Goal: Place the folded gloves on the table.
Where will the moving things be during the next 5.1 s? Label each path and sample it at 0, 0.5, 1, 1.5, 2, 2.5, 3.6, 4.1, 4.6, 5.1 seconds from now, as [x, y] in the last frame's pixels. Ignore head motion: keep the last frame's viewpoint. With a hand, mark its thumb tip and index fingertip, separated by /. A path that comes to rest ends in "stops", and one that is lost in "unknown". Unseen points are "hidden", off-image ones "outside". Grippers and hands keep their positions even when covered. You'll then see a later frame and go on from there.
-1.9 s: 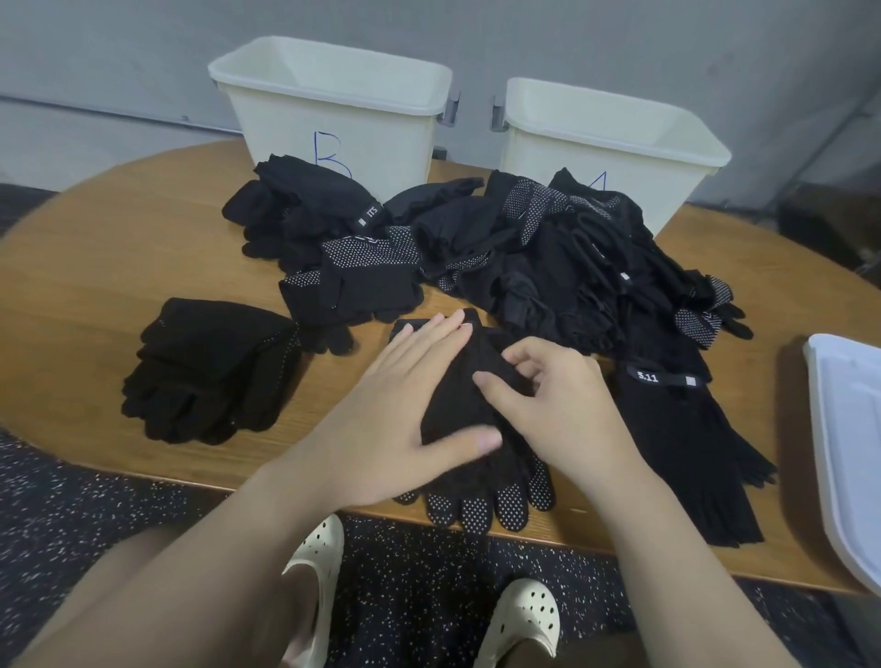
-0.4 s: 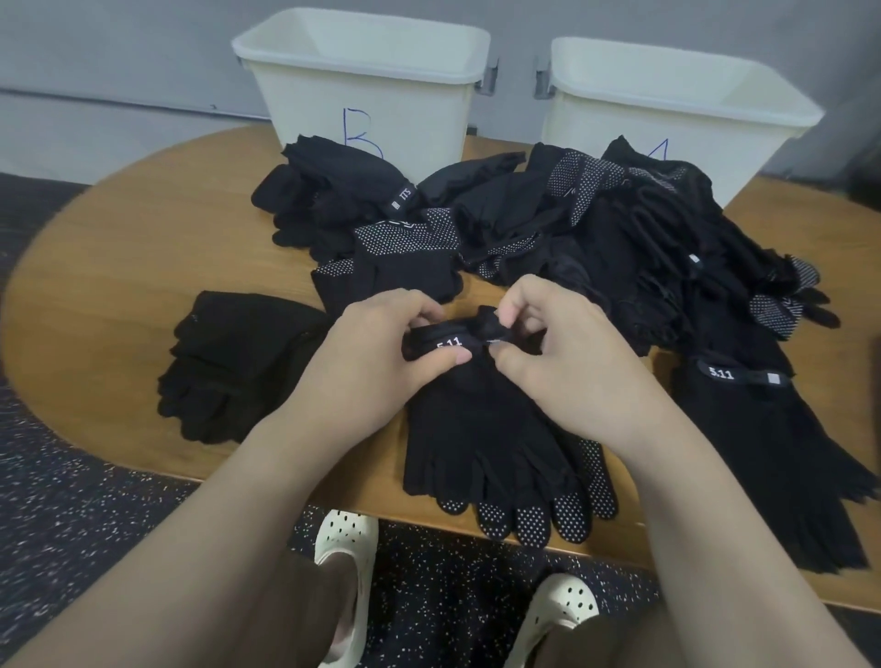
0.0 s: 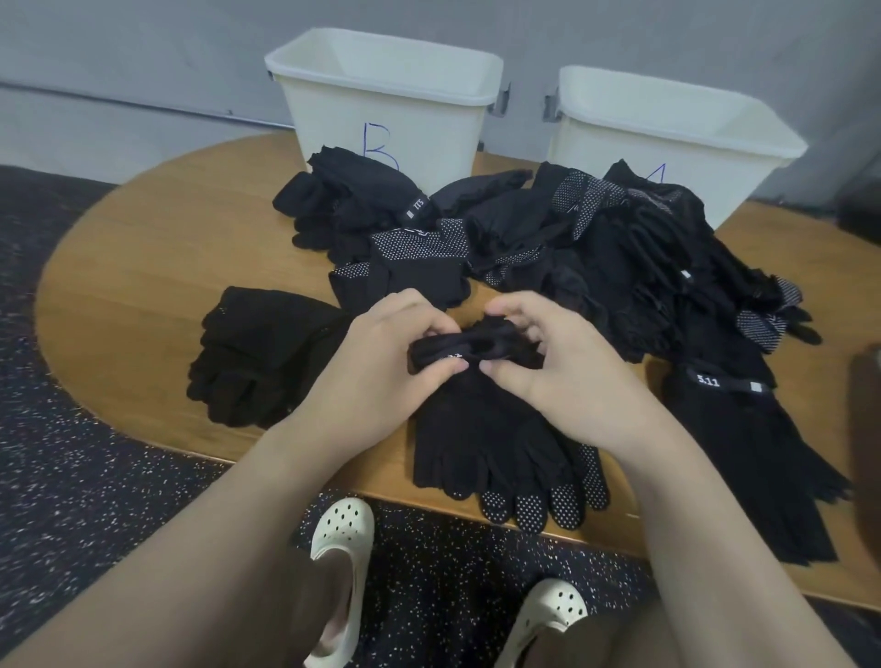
pair of black fingerless 5.11 gloves: [482, 413] [490, 391] [574, 360] [808, 426] [841, 455] [839, 461] [819, 443] stops
left hand: [459, 365]/[455, 346] [475, 352]/[479, 334] [516, 353]/[529, 380] [699, 438]/[698, 453] [725, 463]/[701, 519] [727, 473]/[707, 528] [727, 457]/[706, 392] [694, 392]/[686, 321] [503, 364]/[502, 308] [509, 361]/[511, 304]
right hand: [480, 367]/[478, 323] [518, 324]/[505, 321] [602, 312]/[582, 295] [785, 361]/[760, 344] [803, 390]/[787, 385] [803, 394]/[784, 393] [725, 413]/[735, 351] [719, 403]/[751, 337] [566, 307]/[570, 291] [611, 281]/[629, 271]

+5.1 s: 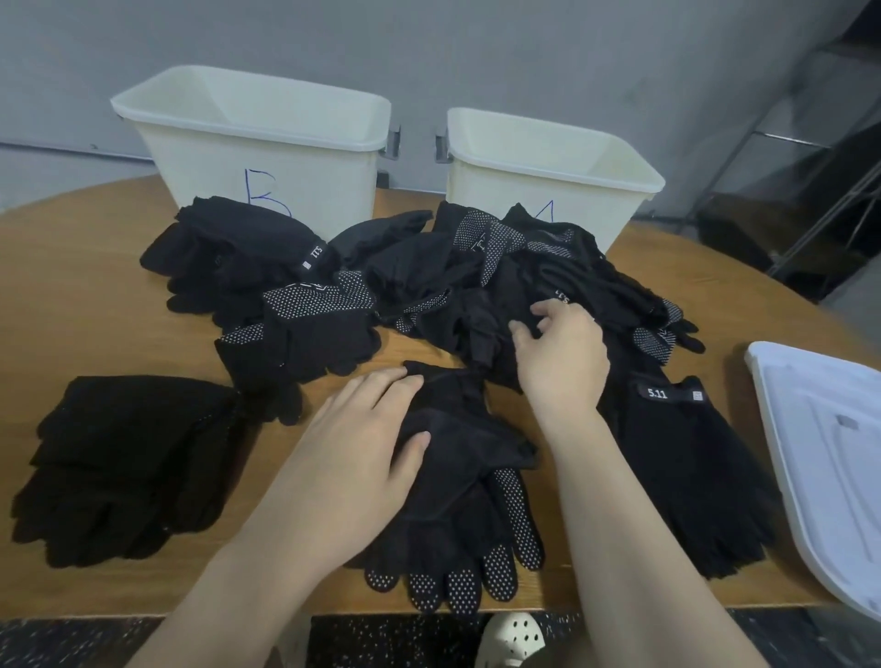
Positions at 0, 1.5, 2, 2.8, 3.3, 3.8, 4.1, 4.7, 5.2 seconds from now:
black fingerless 5.11 glove: [553, 284] [547, 297] [431, 346] [415, 407] [441, 456] [439, 465] [438, 466] [436, 469] [471, 381]
left hand: [426, 420]/[422, 356] [454, 414]/[451, 363] [433, 355]/[361, 269] [370, 356]/[392, 351] [402, 421]/[373, 463] [383, 394]/[372, 400] [397, 399]/[378, 381] [397, 431]/[382, 428] [442, 399]/[449, 367]
right hand: [519, 317]/[534, 304] [602, 249]/[590, 253] [537, 296]/[527, 315] [438, 354]/[411, 358] [456, 389]/[471, 409] [460, 413]/[484, 417] [453, 427]/[483, 420] [452, 443]/[483, 415] [526, 355]/[511, 345]

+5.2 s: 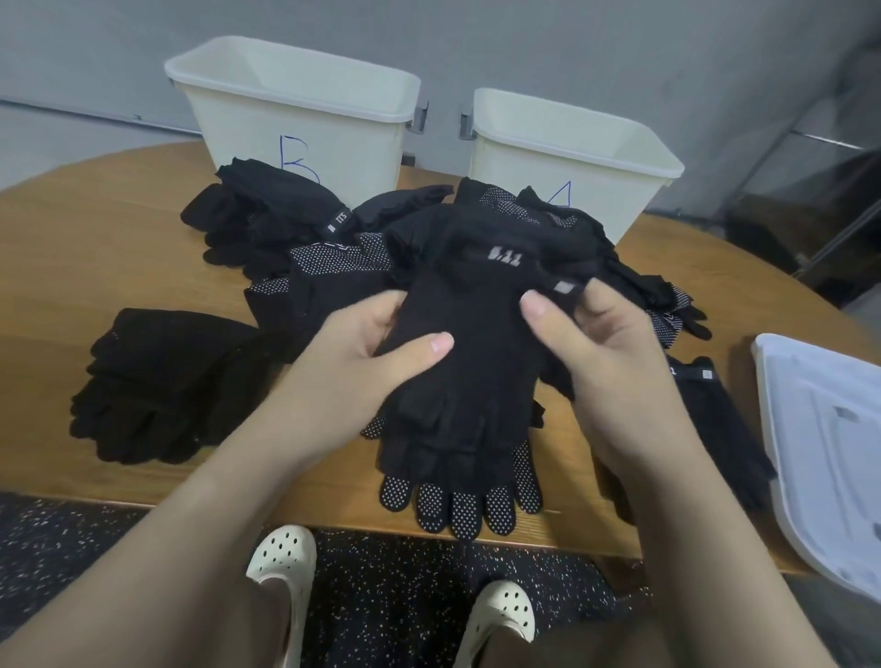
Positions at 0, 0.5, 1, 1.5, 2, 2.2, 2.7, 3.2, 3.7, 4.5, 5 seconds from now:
black fingerless 5.11 glove: [475, 337] [688, 378] [728, 413] [700, 426] [681, 427] stops
black fingerless 5.11 glove: [563, 288] [563, 288] [563, 288] [563, 288] [563, 288] [563, 288] [563, 288] [563, 288] [563, 288] [609, 222] [465, 231]
left hand: [446, 344]/[455, 317] [629, 415]/[625, 441] [671, 431]/[647, 488] [648, 428]/[630, 480] [661, 453]/[649, 401] [653, 456]/[634, 415] [648, 478]/[628, 438] [528, 377]/[537, 346] [499, 381]/[507, 354] [499, 371]/[509, 340] [463, 305]/[466, 252]
right hand: [526, 308]/[514, 302] [724, 338]/[697, 344] [741, 368]/[726, 369] [701, 387]/[698, 371] [688, 363]/[674, 332] [675, 379]/[662, 336] [642, 384]/[657, 334] [624, 320]/[625, 297] [583, 321]/[589, 275] [688, 214]/[653, 229] [554, 225]/[523, 238]

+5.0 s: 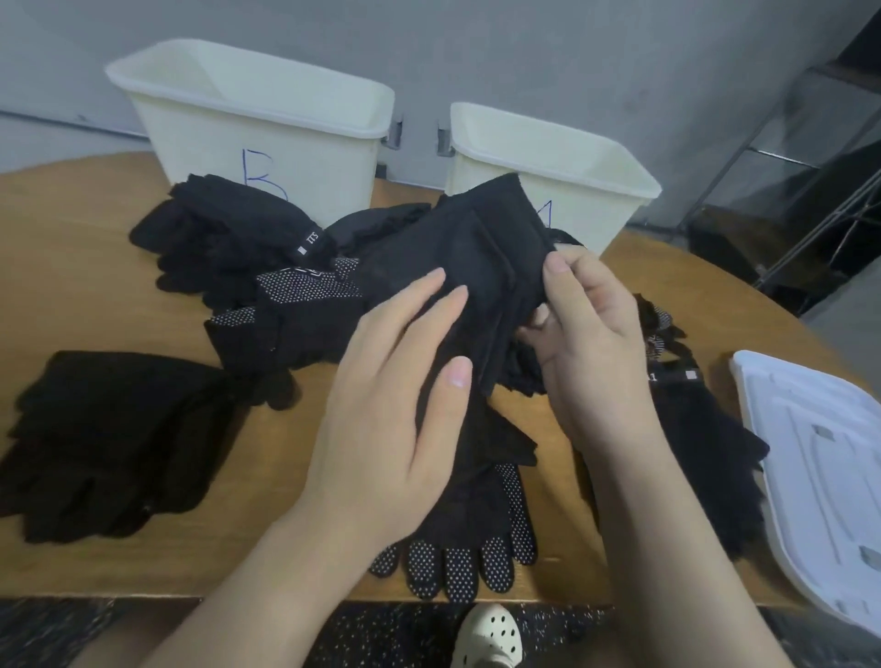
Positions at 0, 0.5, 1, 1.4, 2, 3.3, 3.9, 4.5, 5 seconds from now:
black fingerless 5.11 glove: [454, 269] [382, 291] [402, 324] [420, 435] [415, 461] [408, 484] stops
left hand: [454, 351]/[454, 289] [366, 327]/[376, 276] [372, 390]/[395, 331] [361, 368]/[364, 343] [389, 393]/[393, 419] [435, 481]/[424, 373] [434, 499]/[403, 383] [369, 452]/[369, 365] [388, 448]/[368, 370]
right hand: [546, 259]/[514, 273] [470, 279]/[413, 283] [373, 381]/[378, 377] [454, 349]/[410, 347] [452, 437]/[455, 409] [431, 441]/[425, 381] [464, 459]/[452, 398] [431, 270]/[435, 249] [384, 235]/[385, 220]

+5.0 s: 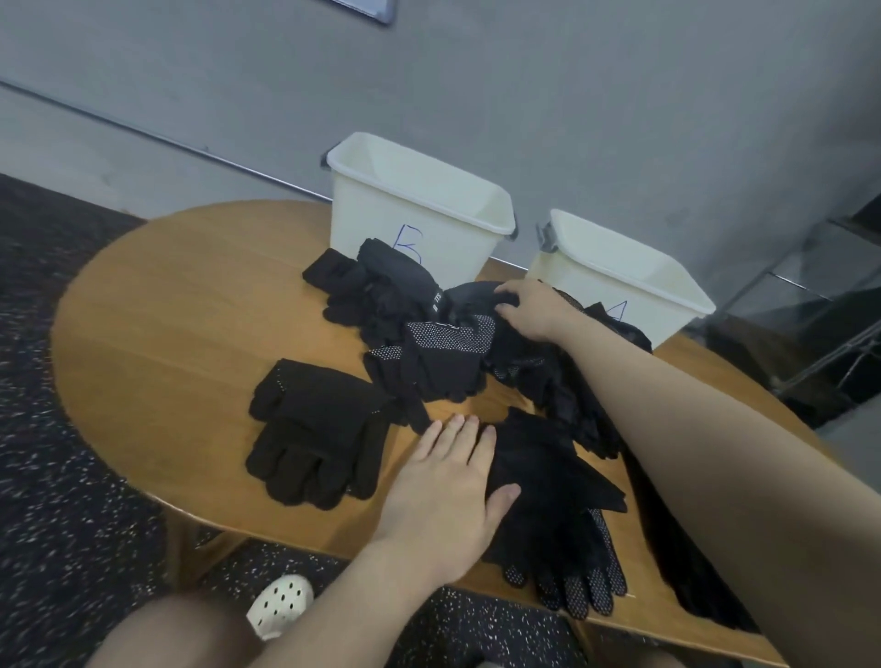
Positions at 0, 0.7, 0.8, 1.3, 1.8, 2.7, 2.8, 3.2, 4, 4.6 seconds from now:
black fingerless 5.11 glove: [476, 298] [565, 222] [594, 235] [604, 408] [544, 404] [571, 387] [586, 385] [554, 474] [528, 487] [556, 499]
left hand: [518, 477]/[496, 413] [522, 455]/[506, 401] [519, 433]/[506, 386] [557, 415]/[539, 382] [502, 396]/[505, 374] [509, 374]/[543, 379] [516, 384]/[545, 385] [543, 408]/[502, 425] [504, 435]/[493, 465] [562, 491]/[556, 440]
right hand: [499, 306]/[497, 293] [617, 204]/[599, 218] [641, 209]/[619, 220] [639, 360]/[613, 372] [608, 412]/[577, 412] [558, 431]/[563, 409] [582, 418]/[578, 410] [587, 435]/[559, 431] [570, 458]/[568, 449] [569, 463]/[569, 459]

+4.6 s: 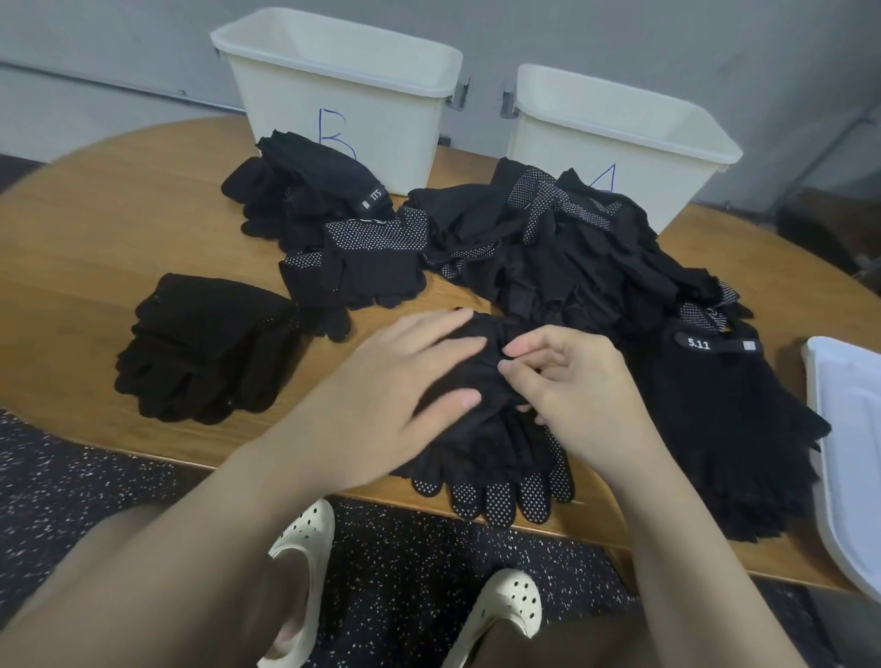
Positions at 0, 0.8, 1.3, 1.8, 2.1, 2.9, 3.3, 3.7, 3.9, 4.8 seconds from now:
black fingerless 5.11 glove: [475, 399] [454, 403] stops
black fingerless 5.11 glove: [328, 172] [328, 172] [328, 172] [328, 172] [308, 161] [371, 81] [476, 232] [468, 288] [452, 328] [462, 281]
left hand: [475, 388]/[483, 333] [486, 438]/[454, 305] [411, 371]/[405, 292] [383, 353]/[363, 268] [377, 337]/[358, 261] [344, 262]/[363, 254] [404, 286]/[433, 283] [402, 297]/[411, 299] [411, 301]/[411, 301] [380, 286]/[386, 277]
right hand: [507, 361]/[507, 356] [500, 409]/[474, 356] [483, 306]/[463, 295] [300, 204]/[323, 172] [298, 171]/[317, 170] [408, 21]/[387, 75] [540, 197]/[499, 228] [579, 287]/[556, 286] [502, 337]/[500, 304] [531, 294]/[510, 272]

